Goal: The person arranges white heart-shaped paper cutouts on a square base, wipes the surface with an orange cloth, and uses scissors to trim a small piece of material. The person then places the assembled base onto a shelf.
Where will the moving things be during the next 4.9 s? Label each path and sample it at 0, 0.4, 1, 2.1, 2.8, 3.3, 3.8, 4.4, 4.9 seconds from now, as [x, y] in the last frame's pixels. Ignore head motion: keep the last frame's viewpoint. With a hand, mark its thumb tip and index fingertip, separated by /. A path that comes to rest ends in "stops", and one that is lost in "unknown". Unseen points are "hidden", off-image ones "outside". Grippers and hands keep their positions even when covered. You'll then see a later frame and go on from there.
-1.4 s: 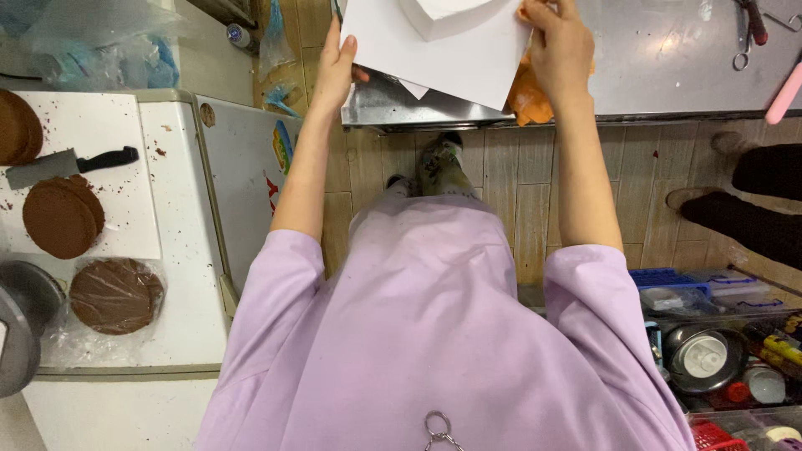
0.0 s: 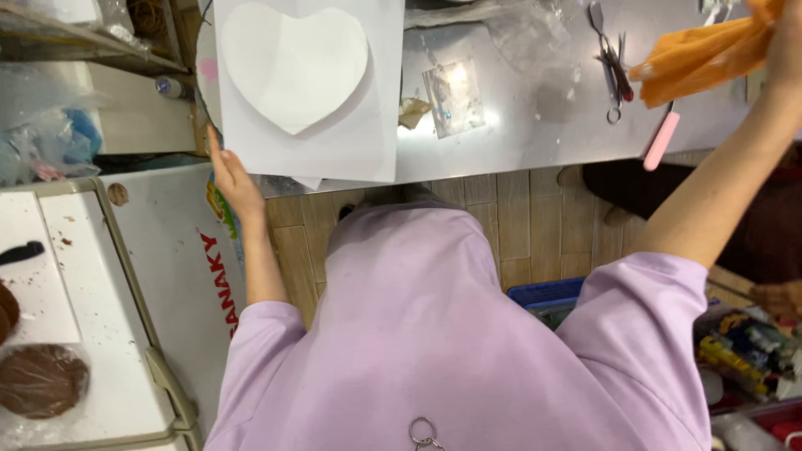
white heart-shaped cake on square board: [307, 81] [298, 76] [289, 81] [304, 93] [303, 84] [325, 83] [333, 78] [325, 89] [318, 95]
round cake turntable: [209, 81] [210, 40] [213, 28] [209, 75] [215, 98] stops
orange cloth: [702, 58] [670, 20] outside stops
crumpled beige paper scrap: [414, 113] [414, 113] [414, 113] [414, 113] [414, 113] [414, 113] [414, 113] [421, 83] [489, 68]
left hand: [227, 151]/[212, 129] [223, 158]/[222, 142] [231, 152]/[229, 137] [236, 163]/[237, 147] [249, 179]/[261, 160] [312, 162]/[302, 149] [361, 176]/[355, 165] [354, 179]/[356, 164] [344, 187]/[355, 177]

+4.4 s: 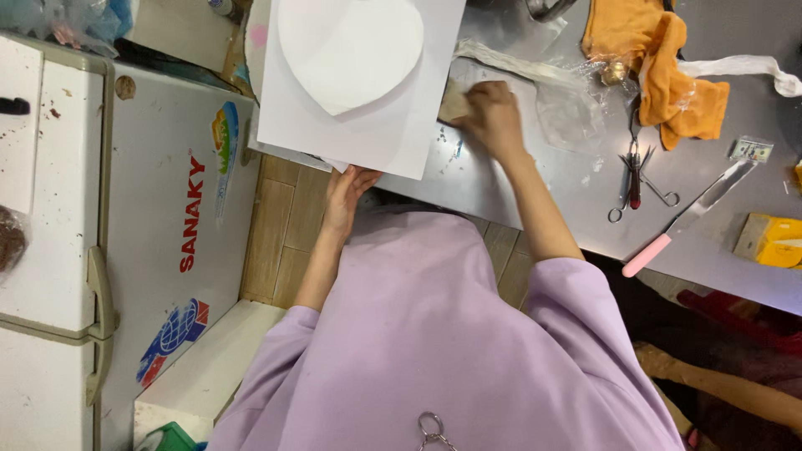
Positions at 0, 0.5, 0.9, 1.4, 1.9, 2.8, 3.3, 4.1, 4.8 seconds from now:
white heart-shaped cake on square board: [357, 69] [348, 72] [318, 39] stops
orange cloth: [679, 94] [679, 94] [679, 94] [679, 94] [679, 94] [679, 94] [666, 73] [677, 173] [341, 288]
crumpled beige paper scrap: [454, 103] [523, 117] [539, 97] [539, 97] [539, 97] [512, 123] [507, 139] stops
left hand: [351, 167]/[360, 152] [338, 169]/[354, 164] [248, 175]/[266, 161] [198, 193]/[213, 181] [160, 194]/[175, 180] [267, 157]/[283, 147] [287, 195]/[292, 186] [389, 283]/[416, 241] [214, 349]/[248, 332]
right hand: [460, 121]/[469, 100] [524, 122]/[529, 123] [451, 164]/[457, 152] [265, 139]/[290, 101] [217, 88]/[229, 52] [501, 128]/[511, 116] [647, 16]/[667, 18] [761, 247]/[750, 198] [401, 341]/[342, 300]

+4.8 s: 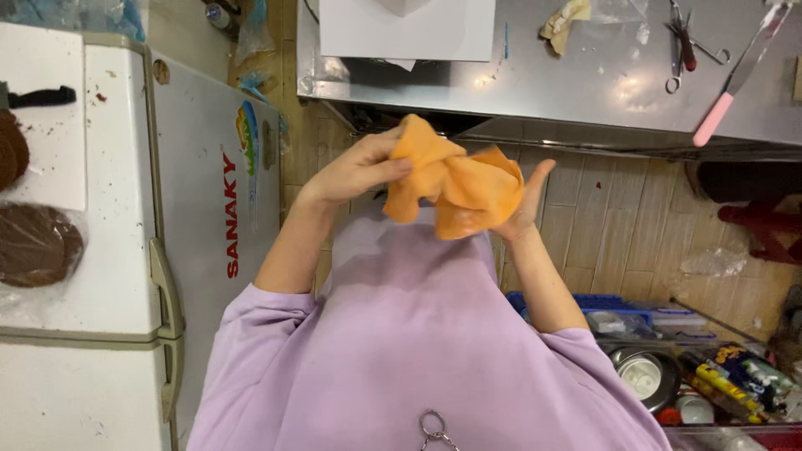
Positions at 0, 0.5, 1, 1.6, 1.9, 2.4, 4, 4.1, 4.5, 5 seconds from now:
white heart-shaped cake on square board: [407, 25] [407, 25] [407, 25] [407, 25] [407, 25] [407, 25] outside outside outside outside
orange cloth: [454, 182] [396, 159] [389, 159] [433, 157] [449, 142] [538, 75] outside outside [480, 16] outside
left hand: [407, 174]/[426, 166] [312, 194]/[289, 175] [277, 182]/[266, 179] [462, 153]/[434, 99] [464, 142]/[422, 96] [426, 82]/[413, 62] [454, 59]/[438, 68] [448, 63]/[431, 69] [441, 62]/[423, 68] [417, 68]/[400, 66]
right hand: [557, 168]/[482, 156] [478, 150]/[490, 119] [483, 100]/[491, 106] [489, 153]/[443, 127] [466, 151]/[483, 94] [535, 48]/[525, 48] outside outside [488, 20]/[475, 17] outside

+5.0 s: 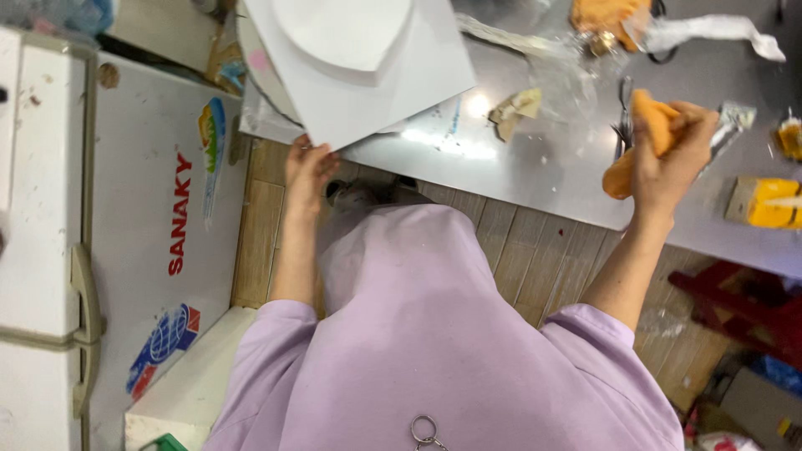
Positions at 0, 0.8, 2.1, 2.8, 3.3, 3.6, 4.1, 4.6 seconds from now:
white heart-shaped cake on square board: [355, 48] [332, 67] [378, 86] [314, 68] [277, 73] [220, 72] stops
round cake turntable: [261, 69] hidden [390, 115] [298, 94] [247, 164] [148, 264] stops
orange cloth: [642, 140] [658, 108] stops
left hand: [325, 148]/[314, 136] [334, 124]/[344, 119] [290, 149]/[301, 142] [245, 141]/[255, 138] [187, 204]/[211, 186] [217, 393]/[227, 373] [321, 409]/[299, 419] [326, 421]/[319, 413]
right hand: [640, 125]/[667, 123] [533, 128]/[544, 94] [444, 147]/[439, 159] [374, 140]/[379, 149] [364, 142]/[340, 145] [289, 294]/[288, 300] outside [324, 376]/[307, 360]

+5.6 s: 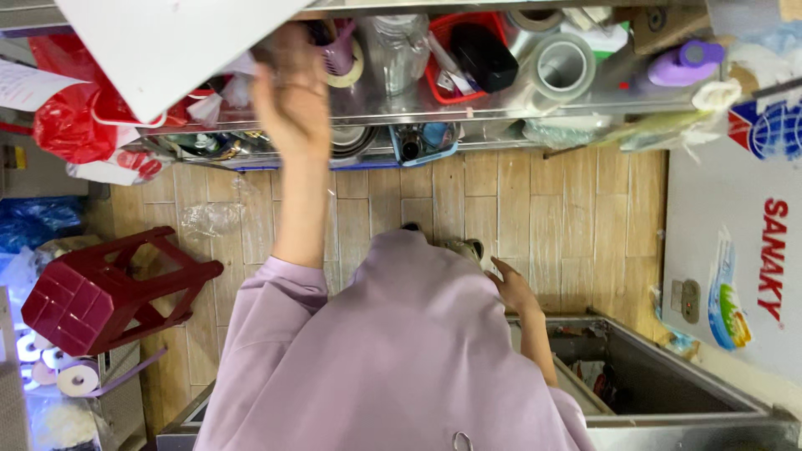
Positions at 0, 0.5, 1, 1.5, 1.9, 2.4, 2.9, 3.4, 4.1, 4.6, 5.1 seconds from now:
clear plastic sheet: hidden hidden hidden hidden [547, 114] [615, 186] [726, 313] outside outside outside outside
plain white square board: [169, 40] [23, 59] outside outside hidden hidden hidden hidden hidden hidden hidden
left hand: [265, 80]/[260, 39] [100, 88]/[103, 35] [174, 123]/[160, 86] [368, 23]/outside [472, 135]/[472, 102] [547, 161]/[542, 122] [688, 277]/[700, 252] outside outside outside outside
right hand: [486, 271]/[494, 254] [453, 234]/[456, 218] [457, 239]/[462, 223] [472, 237]/[472, 221] [599, 207]/[553, 148] [640, 231]/[656, 202] [718, 355]/[743, 332] outside outside outside outside

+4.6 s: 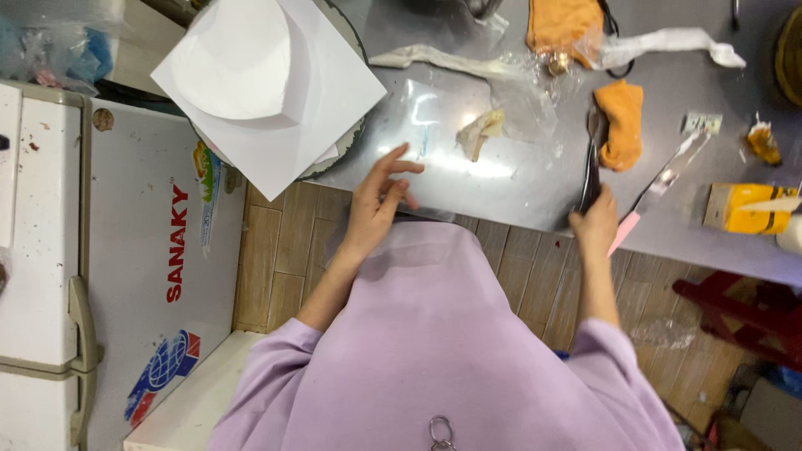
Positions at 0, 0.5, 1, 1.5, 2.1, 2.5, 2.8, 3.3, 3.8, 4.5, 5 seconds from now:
metal scissors: [586, 194] [576, 217] [557, 182] [503, 197] [508, 196] [506, 194] [502, 189] [498, 186] [496, 173] [484, 164] [486, 154]
small red-handled spatula: [591, 175] [585, 210] [452, 175] [452, 175] [452, 175] [452, 175] [452, 175] [452, 175] [452, 175] [452, 175] hidden
clear plastic sheet: [407, 225] [503, 77] [498, 124] [486, 154] [480, 156] [478, 157] [479, 155] [480, 153] [492, 140] stops
left hand: [409, 181]/[404, 143] [451, 120]/[439, 66] [435, 99]/[448, 62] [427, 136]/[446, 87] [430, 139]/[454, 84] [430, 136]/[455, 82] [438, 142]/[464, 87] [435, 150]/[469, 100] [456, 110]/[460, 121] [465, 104]/[460, 127] [466, 120]/[462, 153]
right hand: [575, 215]/[605, 183] [561, 245]/[612, 227] [547, 236]/[541, 201] [512, 261]/[487, 201] [508, 258]/[488, 191] [495, 249]/[490, 197] [491, 248]/[483, 189] [488, 246]/[479, 190] [462, 214]/[482, 175] [463, 210]/[459, 195] [471, 200]/[468, 177]

